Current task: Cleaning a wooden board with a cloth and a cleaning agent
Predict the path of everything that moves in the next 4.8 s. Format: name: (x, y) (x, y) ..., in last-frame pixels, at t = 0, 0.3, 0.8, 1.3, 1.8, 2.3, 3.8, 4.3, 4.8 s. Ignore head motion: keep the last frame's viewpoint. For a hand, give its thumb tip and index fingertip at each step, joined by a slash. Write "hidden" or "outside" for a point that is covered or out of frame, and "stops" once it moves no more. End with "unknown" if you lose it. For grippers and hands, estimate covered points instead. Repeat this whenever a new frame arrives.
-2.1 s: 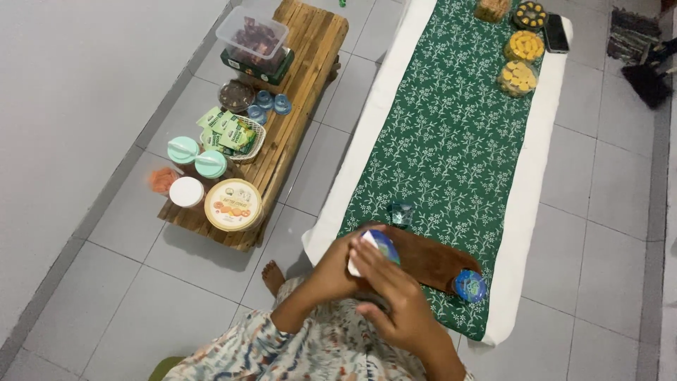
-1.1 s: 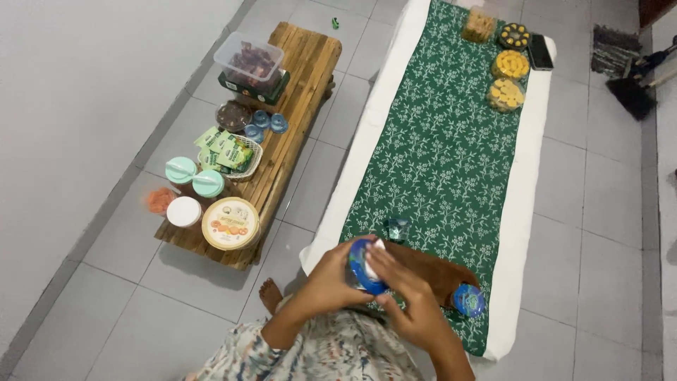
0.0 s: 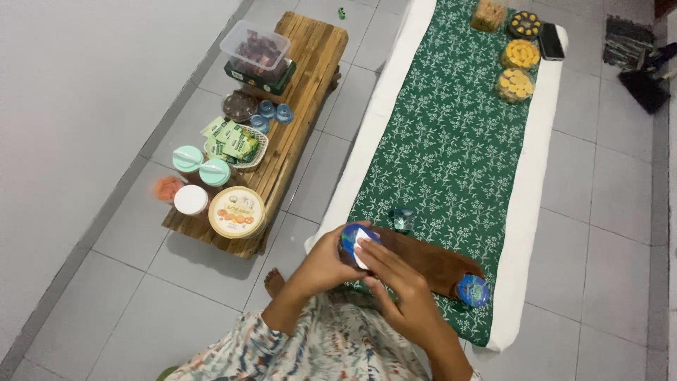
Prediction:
clear water cup with blue lid: (358, 246) (367, 254) (364, 254) (371, 247) (364, 246) (381, 258) (363, 245) (378, 251) (378, 243)
folded white tissue: (362, 248) (353, 251) (358, 260) (378, 256) (374, 253) (400, 244) (378, 265) (394, 249) (379, 259)
left hand: (367, 274)/(374, 227) (371, 289)/(380, 233) (379, 281)/(376, 233) (360, 233)/(371, 225) (359, 238)/(359, 225) (365, 244)/(374, 233) (337, 220)/(380, 220) (370, 237)/(382, 227) (367, 220)/(383, 223)
right hand: (368, 280)/(356, 249) (352, 291)/(351, 248) (367, 281)/(353, 257) (392, 285)/(377, 259) (397, 275)/(380, 246) (409, 264)/(402, 236) (392, 278)/(379, 262) (405, 258)/(395, 244) (391, 270)/(385, 256)

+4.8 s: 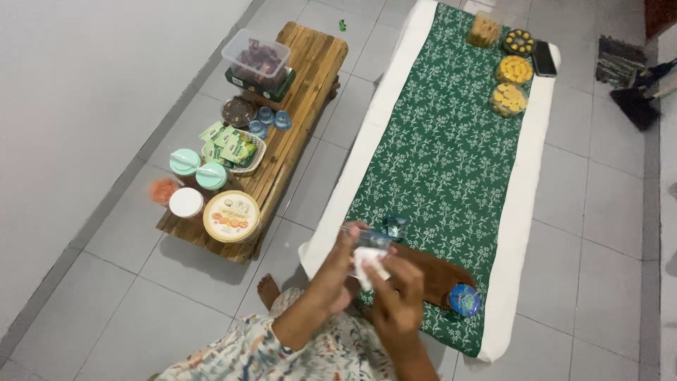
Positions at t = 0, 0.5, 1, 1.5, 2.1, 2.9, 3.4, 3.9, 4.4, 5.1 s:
folded white tissue: (368, 266) (386, 254) (390, 251) (370, 259) (382, 267) (370, 273) (381, 263) (399, 256) (390, 255) (378, 264)
left hand: (357, 227)/(373, 231) (356, 228)/(385, 237) (359, 228)/(385, 224) (359, 216)/(370, 210) (365, 228)/(360, 222) (347, 210)/(374, 219) (341, 213)/(376, 212) (374, 230)/(381, 233) (355, 217)/(392, 238) (335, 220)/(370, 231)
right hand: (380, 278)/(374, 263) (397, 265)/(390, 248) (401, 264)/(395, 245) (383, 272)/(370, 255) (389, 277)/(388, 263) (384, 282)/(370, 268) (391, 274)/(388, 259) (406, 261)/(403, 248) (400, 268)/(400, 250) (390, 278)/(384, 258)

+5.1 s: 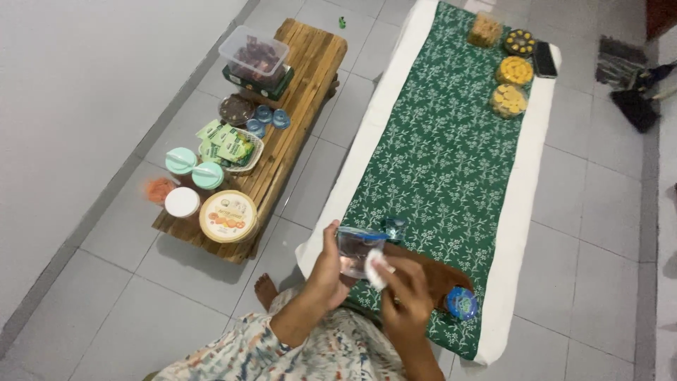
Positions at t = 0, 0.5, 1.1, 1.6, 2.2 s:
clear water cup with blue lid: (359, 252) (364, 259) (344, 234) (331, 229) (219, 207)
folded white tissue: (376, 268) (383, 249) (358, 247) (331, 258) (266, 223)
left hand: (332, 223)/(368, 234) (338, 232)/(378, 243) (338, 228)/(369, 232) (325, 218)/(353, 229) (201, 197)/(217, 192)
right hand: (387, 282)/(382, 262) (393, 258)/(387, 239) (362, 261)/(365, 247) (336, 271)/(331, 255) (282, 228)/(268, 215)

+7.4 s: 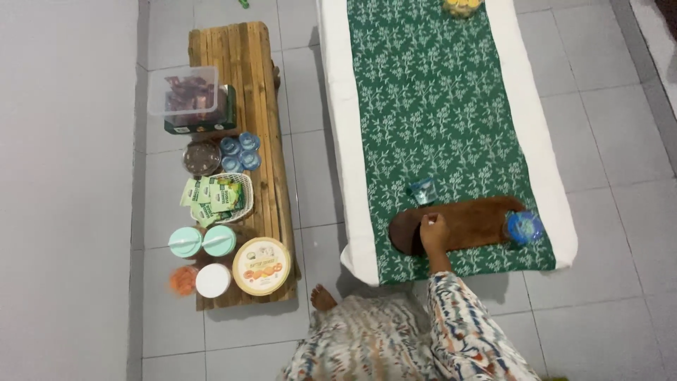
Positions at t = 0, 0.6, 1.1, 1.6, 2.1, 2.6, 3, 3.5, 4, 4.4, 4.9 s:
clear water cup with blue lid: (422, 192) (416, 193) (427, 196) (402, 252) (397, 289) (375, 296) (355, 275) (363, 277) (426, 274) (483, 280) (499, 300)
folded white tissue: (431, 221) (433, 220) (436, 218) (431, 263) (415, 274) (394, 277) (350, 276) (352, 284) (444, 289) (501, 296) (521, 302)
right hand: (425, 214)/(428, 216) (411, 202)/(422, 195) (422, 206)/(421, 201) (412, 275)/(408, 237) (419, 280)/(414, 256) (394, 275)/(394, 264) (365, 302)/(350, 280) (383, 315)/(349, 291) (474, 311)/(442, 297) (532, 318)/(501, 302) (550, 324)/(519, 313)

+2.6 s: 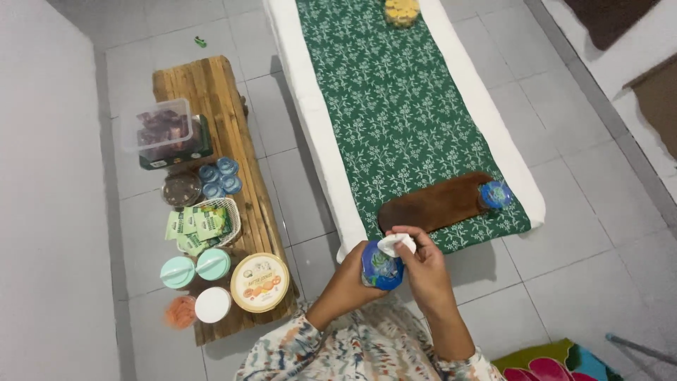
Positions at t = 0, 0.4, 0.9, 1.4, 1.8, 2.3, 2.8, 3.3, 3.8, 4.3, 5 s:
clear water cup with blue lid: (382, 266) (360, 250) (368, 249) (423, 235) (473, 231) (491, 244) (493, 255) (447, 254) (387, 254) (384, 253) (396, 234)
folded white tissue: (396, 244) (357, 248) (360, 254) (442, 241) (491, 238) (509, 240) (507, 238) (452, 232) (388, 232) (388, 236) (409, 237)
left hand: (390, 288)/(384, 250) (375, 271)/(365, 234) (380, 267)/(371, 237) (444, 258)/(424, 216) (498, 255)/(475, 215) (516, 263)/(486, 220) (517, 278)/(486, 228) (466, 276)/(443, 227) (405, 281)/(389, 229) (400, 278)/(388, 228) (421, 262)/(401, 218)
right hand: (396, 242)/(394, 233) (375, 270)/(358, 250) (393, 279)/(359, 260) (472, 256)/(442, 247) (521, 253)/(493, 242) (537, 254)/(510, 248) (532, 259)/(507, 246) (480, 257)/(449, 245) (419, 261)/(385, 242) (415, 267)/(382, 245) (438, 261)/(408, 242)

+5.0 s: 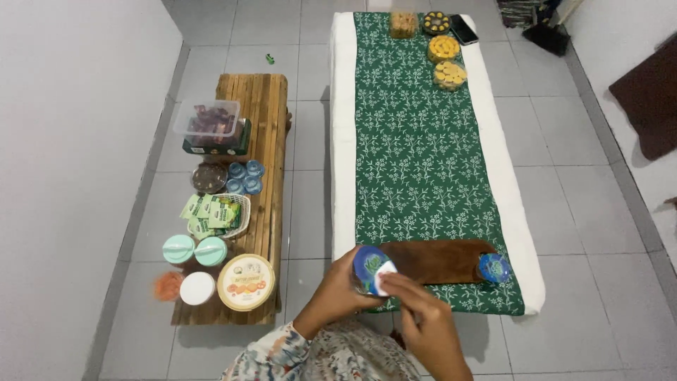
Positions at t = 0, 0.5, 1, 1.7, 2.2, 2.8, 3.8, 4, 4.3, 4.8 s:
clear water cup with blue lid: (372, 271) (447, 291) (480, 313) (505, 337) (483, 337) (463, 331) (483, 332) (471, 319) (491, 329) (488, 332)
folded white tissue: (384, 277) (452, 274) (475, 295) (520, 328) (484, 318) (504, 342) (488, 317) (498, 324) (512, 330) (534, 340)
left hand: (388, 305)/(383, 258) (465, 320)/(453, 277) (509, 342)/(488, 290) (525, 368)/(510, 320) (496, 353)/(488, 324) (479, 356)/(456, 313) (500, 351)/(484, 325) (497, 339)/(485, 313) (516, 347)/(505, 301) (506, 339)/(499, 309)
right hand: (405, 309)/(381, 282) (470, 306)/(447, 281) (505, 329)/(476, 303) (545, 347)/(520, 339) (510, 341)/(486, 329) (526, 351)/(510, 356) (515, 336)/(494, 332) (521, 337)/(501, 334) (536, 344)/(507, 334) (569, 369)/(525, 343)

